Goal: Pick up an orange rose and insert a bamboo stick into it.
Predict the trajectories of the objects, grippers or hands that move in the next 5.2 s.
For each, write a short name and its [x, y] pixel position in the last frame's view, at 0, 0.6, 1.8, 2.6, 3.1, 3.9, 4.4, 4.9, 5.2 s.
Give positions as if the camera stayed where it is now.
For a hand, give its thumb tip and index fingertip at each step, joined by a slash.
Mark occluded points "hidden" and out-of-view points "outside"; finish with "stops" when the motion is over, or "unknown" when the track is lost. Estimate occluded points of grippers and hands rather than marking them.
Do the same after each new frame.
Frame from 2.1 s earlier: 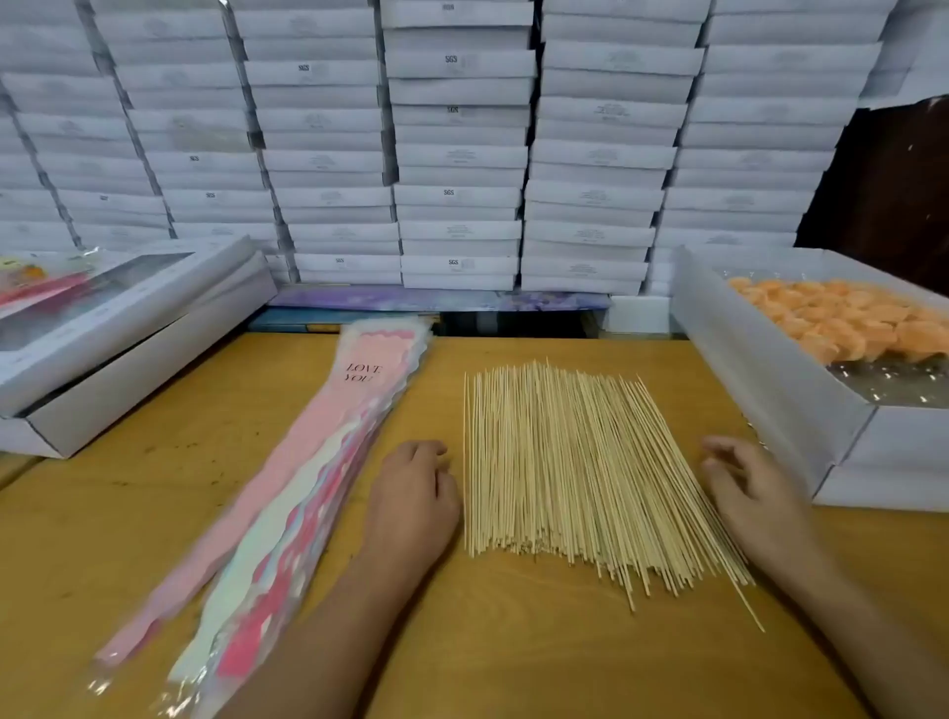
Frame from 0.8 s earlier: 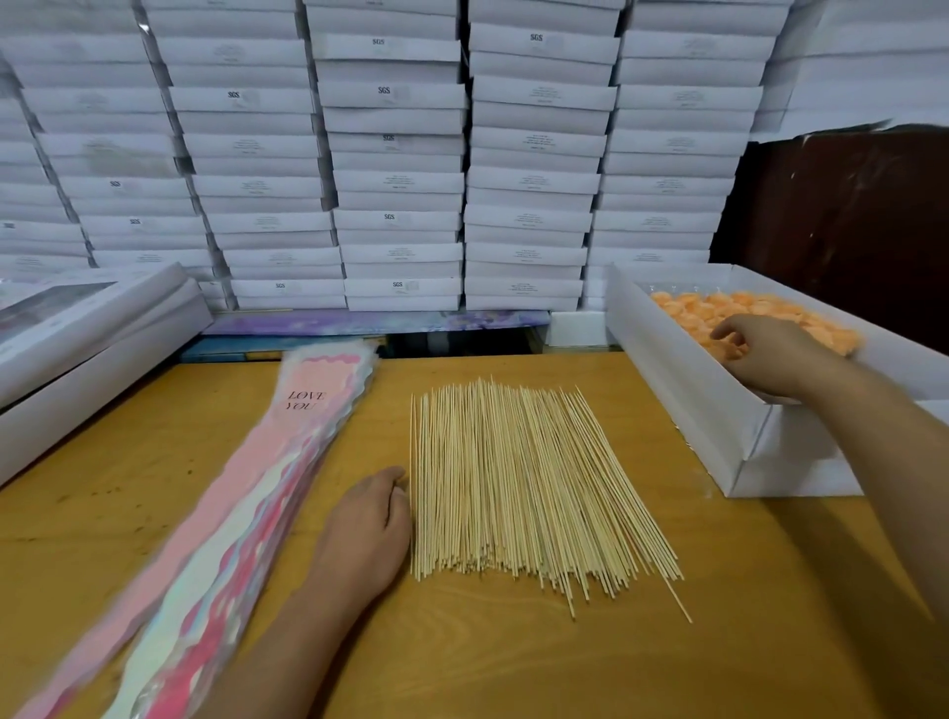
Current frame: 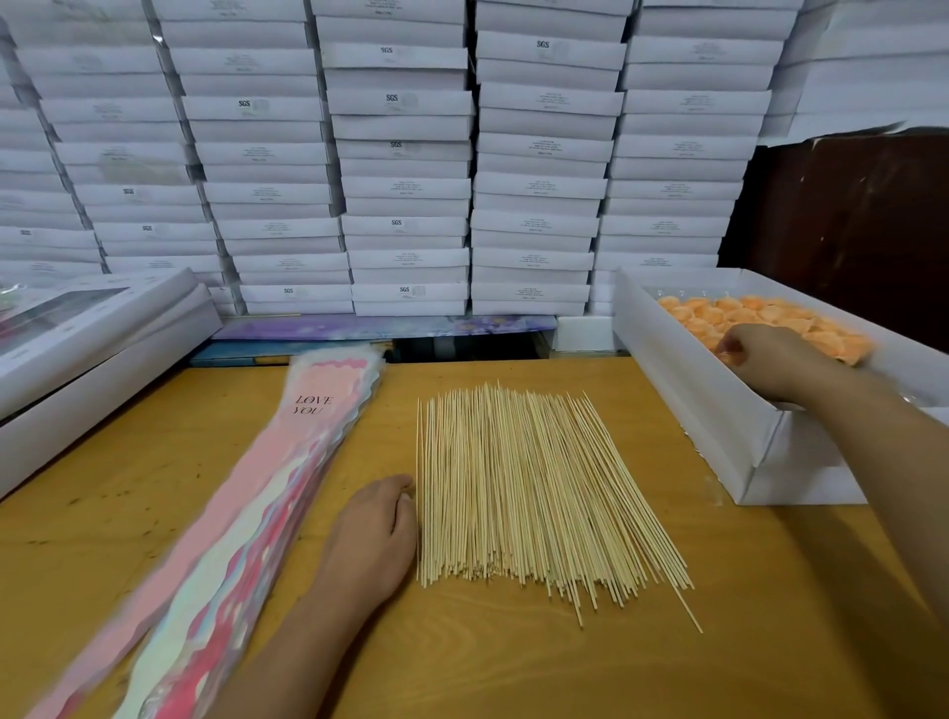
orange rose head: [730, 356] [750, 291] [491, 471] [464, 465] [443, 452] [368, 428] stops
thin bamboo stick: hidden hidden hidden [624, 493] [608, 463] [542, 487] [542, 496] stops
left hand: [403, 488]/[408, 468] [405, 484]/[408, 462] [501, 490]/[497, 459] [477, 477]/[468, 464] [458, 458]/[445, 453] [387, 429]/[397, 427] stops
right hand: [709, 367]/[721, 354] [746, 292]/[746, 275] [516, 446]/[513, 420] [611, 493]/[629, 506] [610, 474]/[635, 503] [589, 509]/[589, 527] [589, 519]/[581, 521] [592, 520]/[592, 528] [593, 520]/[590, 530]

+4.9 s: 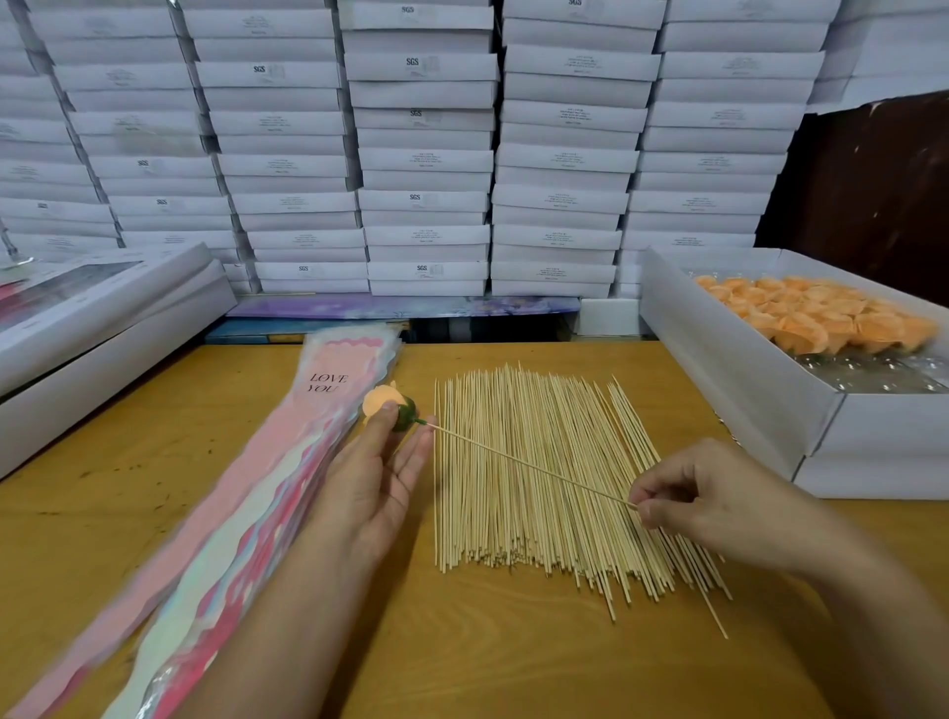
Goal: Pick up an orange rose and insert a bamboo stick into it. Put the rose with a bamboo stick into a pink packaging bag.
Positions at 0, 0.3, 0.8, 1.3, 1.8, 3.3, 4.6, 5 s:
orange rose head: [389, 406] [391, 407] [392, 408] [395, 411] [389, 411] [437, 356] [471, 317] [470, 318]
thin bamboo stick: [571, 480] [570, 482] [567, 475] [569, 478] [564, 470] [577, 513] [580, 478] [579, 478]
pink LOVE YOU packaging bag: [239, 476] [239, 476] [239, 476] [239, 476] [239, 476] [239, 476] [248, 468] [251, 460]
left hand: [403, 408]/[416, 410] [409, 407]/[418, 409] [408, 412]/[418, 411] [412, 415]/[419, 411] [405, 413]/[411, 413] [351, 390]/[356, 400] [262, 426]/[257, 445] [253, 402]/[259, 436]
right hand: [625, 508]/[625, 516] [626, 508]/[624, 518] [602, 495]/[614, 506] [605, 485]/[608, 508] [593, 487]/[606, 495] [588, 530]/[581, 535] [592, 505]/[583, 502] [591, 504]/[583, 504]

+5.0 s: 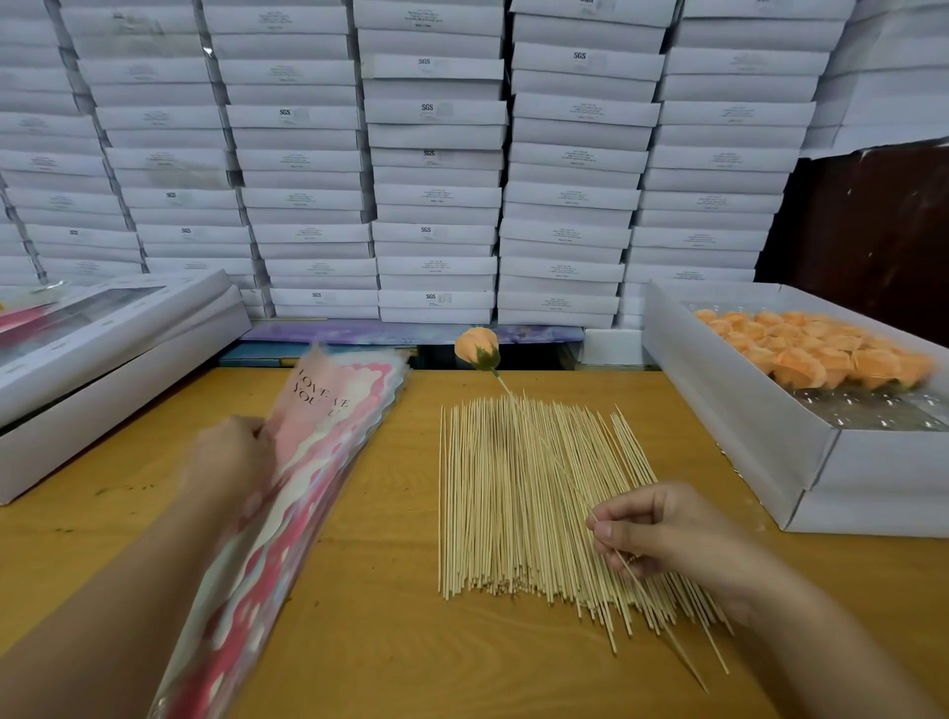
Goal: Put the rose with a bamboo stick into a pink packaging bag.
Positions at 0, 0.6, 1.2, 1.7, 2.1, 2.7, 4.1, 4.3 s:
orange rose head: [477, 348] [507, 319] [574, 305] [576, 305] [508, 305] [487, 342] [557, 302] [573, 292]
thin bamboo stick: [581, 507] [588, 500] [609, 487] [612, 488] [577, 506] [565, 526] [589, 497] [599, 482]
pink LOVE YOU packaging bag: [264, 482] [373, 485] [543, 606] [575, 620] [550, 632] [527, 655] [537, 680] [528, 683]
left hand: [265, 425]/[269, 458] [392, 429]/[398, 417] [546, 560]/[536, 538] [577, 699]/[591, 655] [541, 452]/[510, 440] [528, 471]/[546, 491] [549, 540]/[552, 530] [558, 545]/[549, 522]
right hand: [592, 533]/[584, 534] [590, 526]/[575, 515] [604, 499]/[590, 483] [606, 499]/[590, 488] [571, 540]/[554, 527] [559, 548]/[544, 532] [583, 513]/[571, 502] [589, 489]/[581, 477]

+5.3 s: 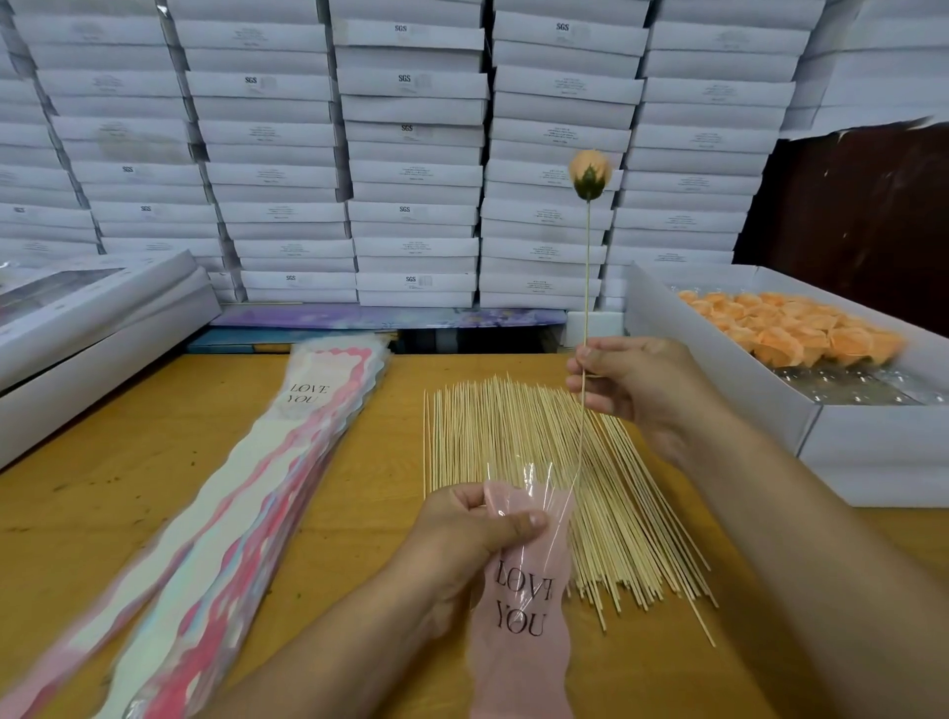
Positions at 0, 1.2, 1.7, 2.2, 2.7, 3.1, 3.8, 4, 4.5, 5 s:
orange rose head: [589, 173] [565, 220] [553, 243] [552, 268] [528, 299] [549, 307] [547, 316] [546, 317] [544, 333] [528, 357]
thin bamboo stick: [584, 363] [551, 409] [543, 430] [538, 454] [541, 489] [555, 495] [552, 507] [551, 509] [553, 523] [532, 551]
pink LOVE YOU packaging bag: [520, 679] [521, 678] [521, 672] [517, 672] [520, 674] [524, 674] [516, 672] [515, 674] [520, 677] [499, 666]
left hand: [549, 528]/[536, 510] [545, 529]/[538, 507] [546, 520]/[537, 496] [541, 516]/[536, 501] [553, 532]/[547, 511] [563, 551]/[548, 528] [562, 542]/[556, 521] [561, 543]/[560, 524] [573, 547]/[551, 520] [545, 503]/[533, 494]
right hand: [574, 354]/[573, 351] [538, 404]/[538, 397] [528, 424]/[525, 424] [528, 418]/[523, 422] [521, 435]/[517, 440] [539, 404]/[525, 404] [534, 421]/[524, 423] [533, 421]/[523, 424] [541, 401]/[539, 404] [522, 434]/[519, 444]

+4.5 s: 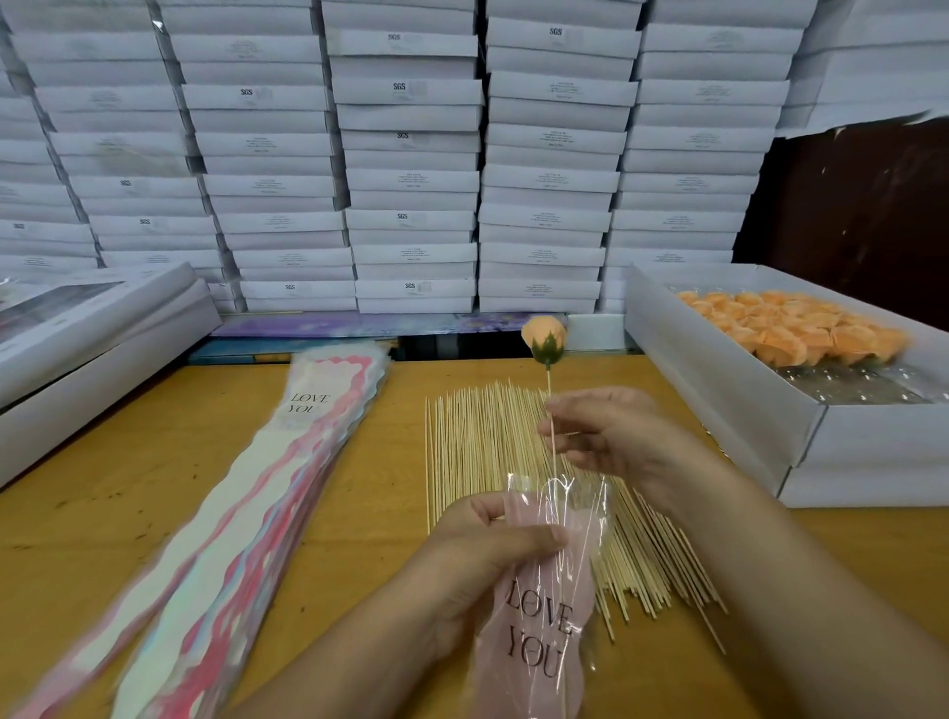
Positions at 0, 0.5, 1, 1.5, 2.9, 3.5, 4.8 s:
orange rose head: [544, 338] [528, 363] [550, 392] [545, 413] [512, 492] [517, 529] [490, 495]
thin bamboo stick: [558, 531] [537, 559] [551, 585] [544, 604] [513, 651] [511, 676] hidden
pink LOVE YOU packaging bag: [528, 689] [506, 679] [519, 687] [511, 687] [494, 674] [494, 677] [503, 652]
left hand: [579, 555]/[555, 527] [549, 511]/[537, 502] [562, 529]/[543, 520] [558, 525]/[532, 507] [519, 482]/[514, 469] [512, 491]/[502, 472] [474, 446]/[473, 437]
right hand: [543, 407]/[541, 410] [524, 440]/[521, 451] [534, 435]/[532, 436] [541, 395]/[549, 360] [508, 438]/[490, 436] [501, 475]/[492, 433] [480, 611]/[468, 589]

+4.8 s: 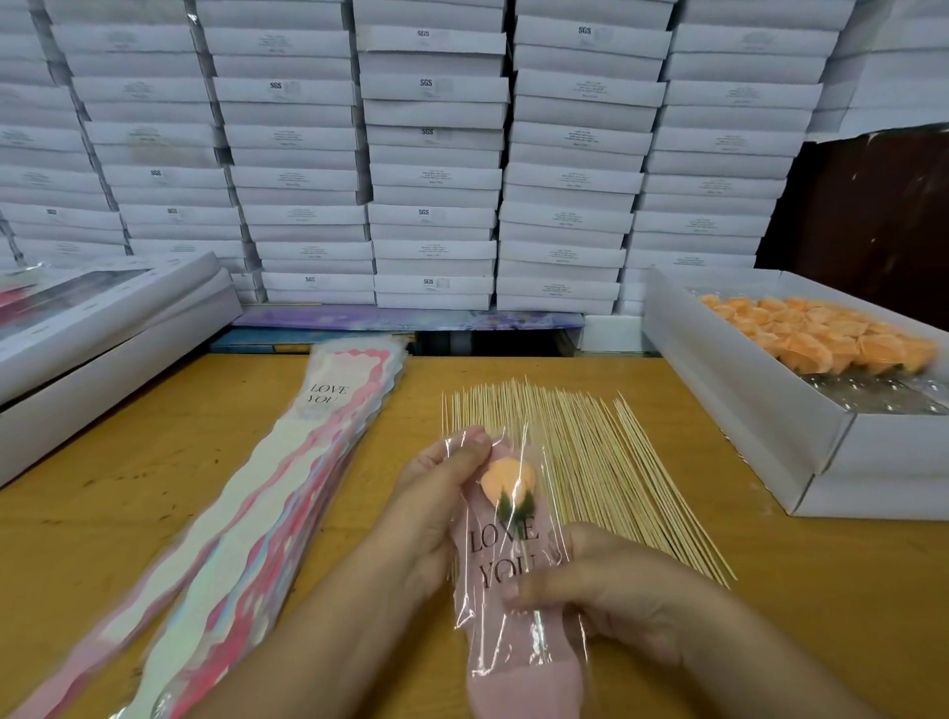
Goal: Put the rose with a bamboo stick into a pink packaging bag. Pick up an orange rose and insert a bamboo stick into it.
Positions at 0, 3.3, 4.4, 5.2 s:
orange rose head: [510, 489] [142, 400] stops
pink LOVE YOU packaging bag: [520, 645] [37, 508] [44, 503] [44, 503]
left hand: [495, 441]/[493, 433] [224, 425]/[198, 406] [524, 503]/[512, 458] [517, 497]/[508, 461]
right hand: [500, 603]/[487, 581] [590, 469]/[570, 467] [844, 349]/[825, 322] [792, 366]/[805, 387]

